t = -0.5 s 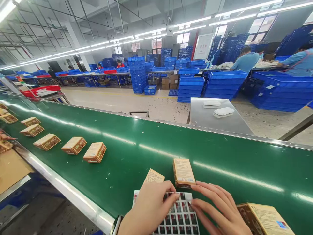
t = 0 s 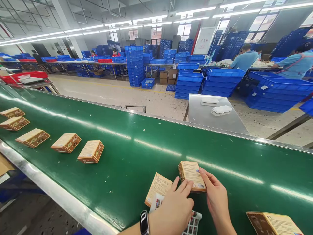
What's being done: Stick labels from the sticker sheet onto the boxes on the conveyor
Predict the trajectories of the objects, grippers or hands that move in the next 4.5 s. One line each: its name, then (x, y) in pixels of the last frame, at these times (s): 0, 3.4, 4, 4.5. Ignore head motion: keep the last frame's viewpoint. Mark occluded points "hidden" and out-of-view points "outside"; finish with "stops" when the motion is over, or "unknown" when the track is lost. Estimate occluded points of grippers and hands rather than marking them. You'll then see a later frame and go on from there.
white sticker sheet: (180, 219) hidden outside outside
tan and brown box: (192, 176) (143, 173) stops
tan and brown box: (274, 225) hidden (223, 202) (239, 209)

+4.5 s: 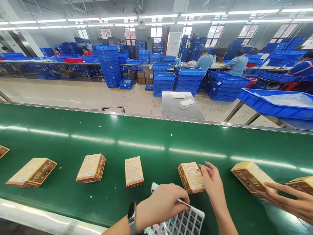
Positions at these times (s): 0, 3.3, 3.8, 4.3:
white sticker sheet: (179, 219) hidden hidden (172, 226)
tan and brown box: (192, 178) (37, 180) stops

